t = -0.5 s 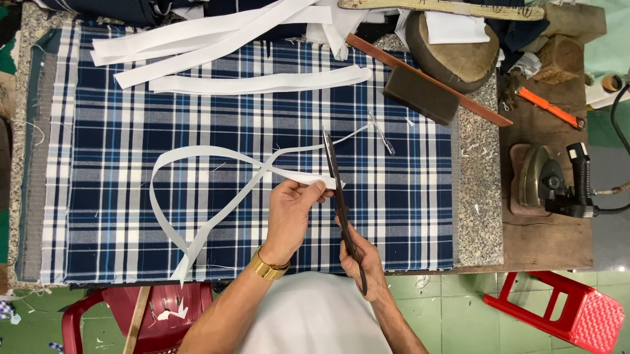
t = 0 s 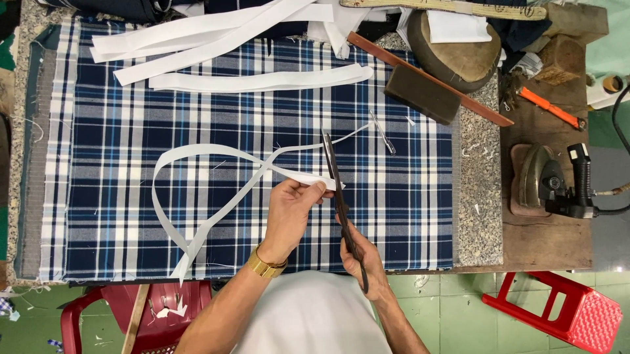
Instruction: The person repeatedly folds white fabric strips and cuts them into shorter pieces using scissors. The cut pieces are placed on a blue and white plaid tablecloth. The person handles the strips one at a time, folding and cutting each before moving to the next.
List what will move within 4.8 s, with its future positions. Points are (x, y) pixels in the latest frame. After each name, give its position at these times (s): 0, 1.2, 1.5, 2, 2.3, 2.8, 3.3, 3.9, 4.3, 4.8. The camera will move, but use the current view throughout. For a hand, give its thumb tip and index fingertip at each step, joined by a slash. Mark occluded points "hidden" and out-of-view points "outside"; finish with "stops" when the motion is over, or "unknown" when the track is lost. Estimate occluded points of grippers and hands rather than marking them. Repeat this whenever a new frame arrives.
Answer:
large dark tailor scissors: (340, 202) (337, 206) (336, 208) (337, 210) (338, 213) (341, 213) (343, 214) (378, 202) (423, 189) (424, 186)
white fabric strip with rounded end: (197, 148) (211, 132) (212, 131) (217, 129) (219, 129) (215, 102) (253, 58) (266, 76) (249, 102) (250, 110)
white fabric strip with square ends: (251, 184) (251, 184) (251, 184) (251, 184) (251, 184) (243, 159) stops
left hand: (324, 184)/(327, 186) (320, 186)/(325, 189) (319, 189)/(324, 189) (320, 189)/(324, 190) (319, 189)/(325, 190) (322, 189)/(325, 192) (323, 190)/(318, 197) (314, 188)/(313, 197) (328, 167)/(337, 148) (337, 168)/(337, 168)
right hand: (349, 260)/(339, 216) (348, 263)/(339, 223) (348, 265)/(339, 224) (350, 265)/(339, 226) (349, 266)/(341, 226) (351, 266)/(343, 227) (347, 257)/(346, 225) (366, 236)/(376, 222) (404, 218)/(424, 209) (415, 218)/(421, 204)

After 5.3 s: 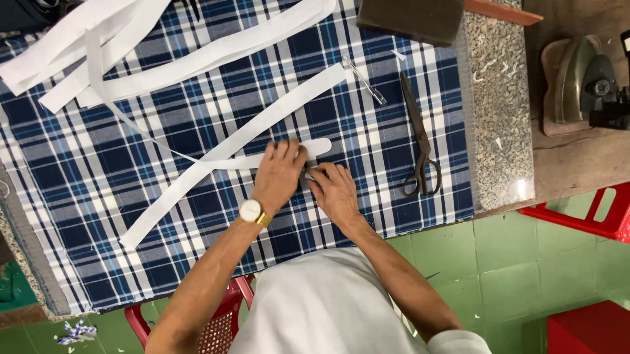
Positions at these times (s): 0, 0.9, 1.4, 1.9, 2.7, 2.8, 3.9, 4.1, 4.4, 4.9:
large dark tailor scissors: (422, 141) (416, 141) (422, 145) (384, 221) (365, 203) (364, 204) (394, 197) (393, 203) (387, 202) (373, 208)
white fabric strip with rounded end: (173, 152) (199, 130) (204, 131) (215, 128) (212, 125) (213, 125) (205, 222) (205, 226) (204, 225) (246, 252)
left hand: (298, 160)/(304, 154) (312, 200)/(312, 176) (317, 202)/(316, 178) (315, 206)/(314, 183) (315, 205)/(316, 184) (315, 205)/(316, 184) (318, 202)/(312, 185) (313, 184)/(303, 168) (315, 184)/(305, 167) (308, 181)/(301, 175)
right hand: (309, 179)/(308, 171) (411, 182)/(416, 167) (426, 186)/(436, 156) (417, 240)/(400, 243) (385, 233)/(380, 210) (384, 233)/(381, 209) (403, 232)/(402, 214) (400, 238)/(400, 219) (392, 236)/(392, 217) (378, 244)/(370, 212)

